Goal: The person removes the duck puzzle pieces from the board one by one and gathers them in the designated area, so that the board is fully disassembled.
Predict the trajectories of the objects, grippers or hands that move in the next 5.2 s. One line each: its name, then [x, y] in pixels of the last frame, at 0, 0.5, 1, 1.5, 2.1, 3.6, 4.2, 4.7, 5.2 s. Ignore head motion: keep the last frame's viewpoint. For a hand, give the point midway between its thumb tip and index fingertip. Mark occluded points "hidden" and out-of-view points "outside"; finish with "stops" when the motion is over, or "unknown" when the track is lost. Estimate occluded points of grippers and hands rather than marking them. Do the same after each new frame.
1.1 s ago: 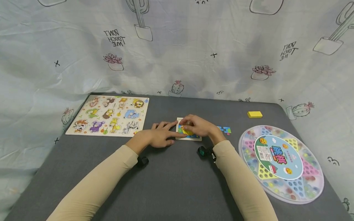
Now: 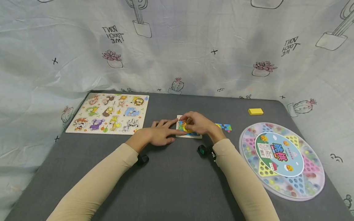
blue and orange puzzle piece: [181, 125] [183, 123] [188, 122] [198, 124] [206, 128] [208, 134] stops
right hand: [181, 124] [181, 122] [186, 120] [198, 123] [205, 127] [207, 136] [199, 127] [190, 123] [187, 123]

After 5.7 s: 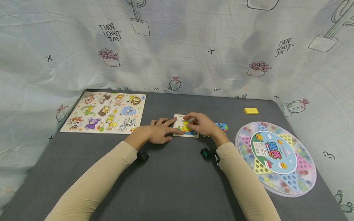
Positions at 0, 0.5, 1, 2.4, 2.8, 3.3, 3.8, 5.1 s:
yellow puzzle piece: [186, 125] [187, 124] [188, 125] [213, 128] [217, 132] [219, 135] [218, 135] [217, 137]
right hand: [183, 123] [184, 123] [186, 123] [212, 125] [216, 128] [217, 132] [216, 132] [214, 129]

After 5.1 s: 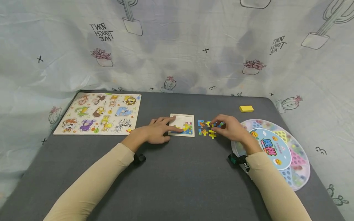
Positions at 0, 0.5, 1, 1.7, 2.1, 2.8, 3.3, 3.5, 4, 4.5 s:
yellow, pink and blue puzzle piece: [189, 125] [189, 125] [189, 125] [189, 125] [188, 125] [189, 125] [188, 126] [188, 126] [190, 125] [200, 126]
right hand: [210, 128] [196, 125] [186, 123] [184, 124] [183, 124] [184, 123] [185, 125] [185, 125] [188, 124] [199, 125]

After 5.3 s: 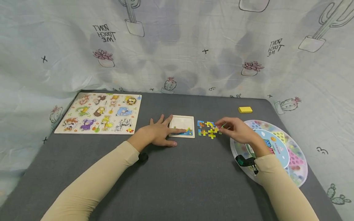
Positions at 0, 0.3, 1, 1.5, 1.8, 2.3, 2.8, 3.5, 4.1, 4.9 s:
right hand: [216, 128] [218, 131] [218, 133] [219, 133] [216, 130] [203, 129] [188, 127] [175, 128] stops

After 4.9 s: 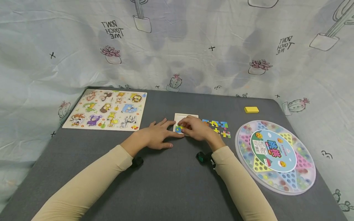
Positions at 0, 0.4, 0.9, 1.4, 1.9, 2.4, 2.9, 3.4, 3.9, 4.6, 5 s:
green and blue corner puzzle piece: [179, 129] [179, 129] [179, 129] [179, 129] [179, 129] [179, 128] [179, 128] [183, 129] [195, 130] [202, 136] [205, 140]
right hand: [178, 128] [178, 126] [178, 126] [178, 126] [177, 128] [177, 128] [176, 128] [180, 128] [194, 128] [201, 135] [203, 139]

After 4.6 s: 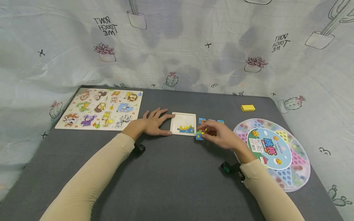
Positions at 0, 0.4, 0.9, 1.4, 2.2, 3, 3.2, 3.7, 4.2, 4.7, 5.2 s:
green and blue corner puzzle piece: [200, 136] [202, 140] [202, 140] stops
right hand: [199, 134] [201, 139] [201, 140] [202, 144] [203, 138] [189, 128] [186, 127] [181, 127] [179, 126] [178, 128] [177, 131]

